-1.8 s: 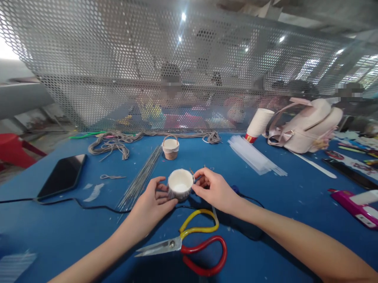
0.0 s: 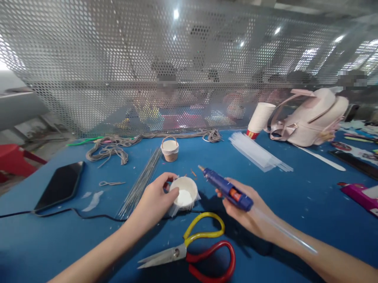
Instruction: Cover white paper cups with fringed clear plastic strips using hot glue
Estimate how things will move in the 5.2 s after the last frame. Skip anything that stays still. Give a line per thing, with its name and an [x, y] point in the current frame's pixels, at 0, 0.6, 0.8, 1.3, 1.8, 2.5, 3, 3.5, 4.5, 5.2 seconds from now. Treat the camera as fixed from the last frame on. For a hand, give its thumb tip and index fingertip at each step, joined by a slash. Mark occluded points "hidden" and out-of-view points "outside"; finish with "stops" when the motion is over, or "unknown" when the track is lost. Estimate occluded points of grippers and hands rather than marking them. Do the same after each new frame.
blue hot glue gun: [227, 189] [202, 206] [200, 206] [197, 207] [196, 207] [195, 209] [197, 208] [199, 207] [198, 211] [214, 176]
left hand: [176, 188]/[179, 182] [180, 186]/[182, 183] [181, 186]/[183, 183] [180, 190]/[183, 184] [181, 191]/[184, 183] [181, 193]/[185, 184] [181, 194]/[185, 184] [181, 194]/[185, 185] [182, 194]/[187, 184] [176, 189]/[170, 185]
right hand: [226, 200]/[226, 199] [210, 211]/[208, 214] [207, 209]/[208, 211] [203, 210]/[207, 209] [202, 212]/[207, 209] [203, 213]/[206, 210] [205, 212]/[206, 210] [209, 211]/[209, 210] [206, 216]/[207, 215] [227, 182]/[219, 179]

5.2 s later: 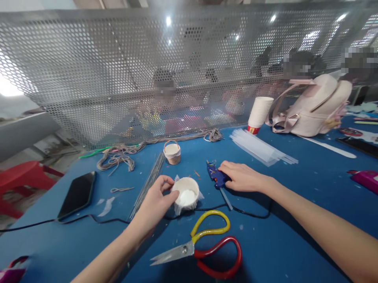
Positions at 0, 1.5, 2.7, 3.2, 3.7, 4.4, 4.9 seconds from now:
white paper cup with clear plastic fringe: [186, 194] [201, 219] [201, 227] [200, 224] [200, 222] [199, 224] [199, 219]
left hand: [180, 190]/[174, 187] [194, 210]/[195, 201] [192, 208]/[198, 205] [189, 206]/[196, 205] [197, 200]/[199, 204] [195, 202]/[196, 205] [193, 202]/[194, 202]
right hand: [230, 180]/[223, 177] [199, 193]/[200, 195] [199, 199]/[205, 205] [200, 201]/[200, 203] [200, 198]/[203, 206] [199, 201]/[195, 206] [203, 201]/[197, 201]

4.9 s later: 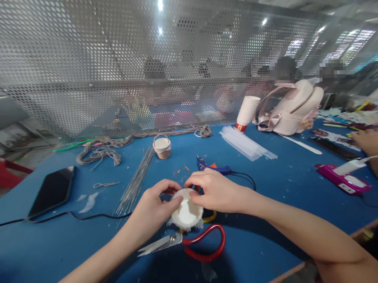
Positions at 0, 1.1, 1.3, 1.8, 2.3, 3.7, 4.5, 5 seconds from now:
white paper cup with clear plastic fringe: [187, 210] [188, 205] [188, 203] [188, 203] [185, 189] [187, 189] [188, 191] [180, 195]
blue hot glue gun: [207, 166] [207, 166] [207, 166] [207, 166] [207, 166] [207, 171] [213, 159] [202, 198]
left hand: [181, 194]/[182, 194] [181, 190]/[183, 192] [177, 190]/[181, 191] [183, 194]/[183, 186] [181, 185]/[177, 175] [178, 182]/[172, 179] [190, 174]/[195, 176] [179, 176]/[182, 178]
right hand: [191, 193]/[185, 194] [192, 186]/[190, 193] [195, 186]/[192, 191] [190, 178]/[189, 182] [186, 174]/[186, 179] [225, 178]/[212, 169] [220, 168]/[214, 158] [211, 199]/[206, 199]

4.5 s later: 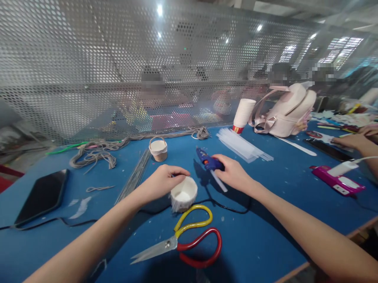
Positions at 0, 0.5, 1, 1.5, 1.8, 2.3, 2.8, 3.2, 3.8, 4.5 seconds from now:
white paper cup with clear plastic fringe: [184, 194] [176, 199] stops
blue hot glue gun: [210, 162] [198, 202] [195, 201] [196, 203] [195, 204] [195, 204] [195, 205] [194, 206] [195, 206] [221, 196]
left hand: [186, 177]/[191, 179] [175, 180]/[178, 181] [176, 180]/[180, 181] [177, 181]/[181, 184] [177, 180]/[181, 183] [176, 181]/[180, 184] [176, 181]/[180, 184] [176, 181]/[179, 185] [175, 182]/[180, 184] [175, 184]/[173, 191]
right hand: [217, 170]/[210, 161] [207, 203]/[202, 203] [212, 197]/[211, 197] [207, 189]/[208, 193] [210, 189]/[210, 195] [211, 189]/[210, 197] [213, 190]/[211, 198] [212, 191]/[211, 200] [216, 194]/[213, 202] [228, 194]/[228, 198]

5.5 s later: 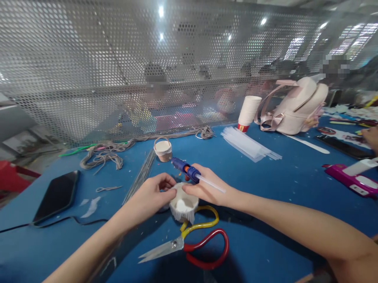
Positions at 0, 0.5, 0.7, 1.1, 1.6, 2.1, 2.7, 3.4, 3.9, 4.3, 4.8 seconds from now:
white paper cup with clear plastic fringe: [184, 203] [185, 203] [184, 203] [184, 206] [183, 185] [186, 190] [184, 189] [185, 194] stops
blue hot glue gun: [187, 170] [186, 170] [189, 170] [192, 169] [198, 160] [188, 162] [201, 165] [201, 200] [202, 202] [201, 204] [198, 204]
left hand: [178, 190]/[177, 191] [182, 187]/[178, 193] [181, 186]/[178, 192] [187, 187]/[183, 189] [181, 177]/[180, 170] [182, 184]/[183, 176] [179, 183]/[182, 173] [179, 184]/[186, 180] [179, 184]/[184, 183] [181, 182]/[183, 184] [182, 179]/[183, 182]
right hand: [185, 187]/[189, 180] [189, 185]/[189, 182] [191, 188]/[188, 183] [190, 186]/[193, 187] [194, 176]/[195, 173] [191, 176]/[190, 172] [204, 176]/[201, 174] [206, 195]/[209, 191] [209, 197]/[210, 194] stops

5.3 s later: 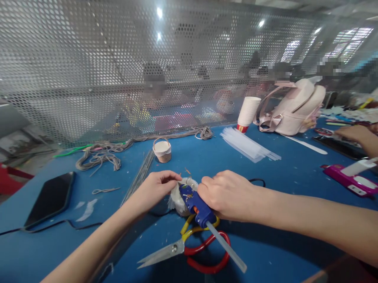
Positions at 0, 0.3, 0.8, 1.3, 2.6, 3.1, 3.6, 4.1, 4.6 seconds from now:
white paper cup with clear plastic fringe: [183, 197] [183, 197] [183, 197] [184, 201] [186, 202] [185, 200] [185, 200] [185, 200] [182, 188]
blue hot glue gun: [197, 205] [197, 206] [199, 207] [217, 210] [200, 170] [199, 174] [199, 174] [200, 176] [206, 172]
left hand: [179, 182]/[183, 183] [179, 183]/[183, 184] [179, 183]/[183, 184] [183, 182]/[183, 188] [182, 187]/[179, 187] [183, 187]/[177, 187] [183, 185]/[180, 186] [188, 195]/[183, 179] [164, 174]/[175, 178]
right hand: [209, 195]/[208, 197] [210, 196]/[209, 197] [211, 196]/[209, 198] [220, 208]/[225, 210] [197, 185]/[200, 179] [197, 194]/[201, 185] [197, 192]/[199, 185] [198, 193]/[198, 186] [196, 186]/[198, 184]

